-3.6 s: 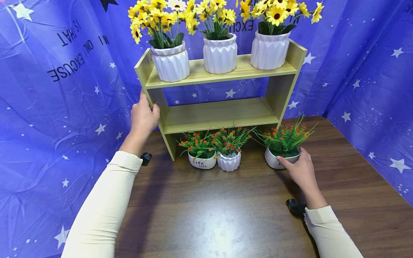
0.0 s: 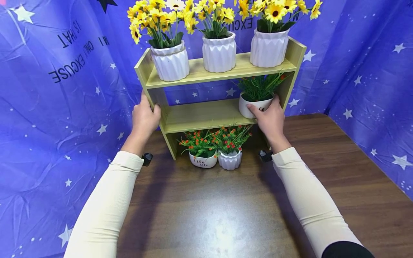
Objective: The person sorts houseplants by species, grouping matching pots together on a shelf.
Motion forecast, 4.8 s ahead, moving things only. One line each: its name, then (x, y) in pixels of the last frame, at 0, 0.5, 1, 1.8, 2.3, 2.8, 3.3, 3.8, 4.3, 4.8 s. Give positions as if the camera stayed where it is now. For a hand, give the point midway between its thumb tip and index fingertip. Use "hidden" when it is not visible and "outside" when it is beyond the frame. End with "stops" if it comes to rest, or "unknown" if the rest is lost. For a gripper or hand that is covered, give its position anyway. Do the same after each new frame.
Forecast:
orange-flowered plant in ribbed white pot: (230, 150) (230, 150) (230, 150) (230, 150) (230, 150) (229, 149) (232, 151) (236, 150) (239, 135) (229, 114)
right hand: (262, 98) (262, 98) (269, 116) (238, 152) (234, 153) (231, 152) (234, 154) (238, 154) (242, 139) (233, 117)

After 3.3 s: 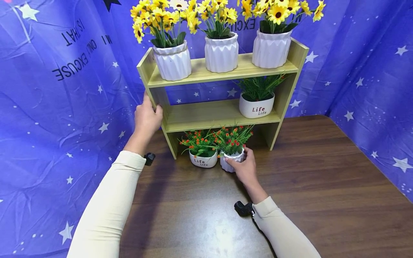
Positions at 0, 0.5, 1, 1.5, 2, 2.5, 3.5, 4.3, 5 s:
orange-flowered plant in ribbed white pot: (232, 151) (236, 150) (240, 135) (231, 114) (224, 106) (222, 103) stops
right hand: (235, 155) (239, 154) (243, 139) (234, 117) (227, 106) (224, 103) (228, 124) (213, 151) (208, 151)

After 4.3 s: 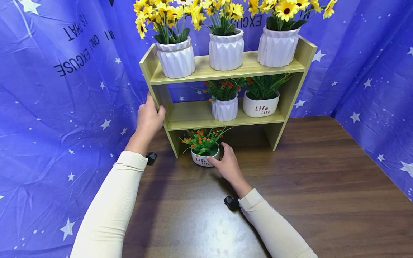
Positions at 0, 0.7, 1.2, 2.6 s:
orange-flowered plant in oval white Life pot: (205, 150) (203, 148) (205, 150) (200, 125)
right hand: (215, 150) (211, 150) (213, 152) (210, 128)

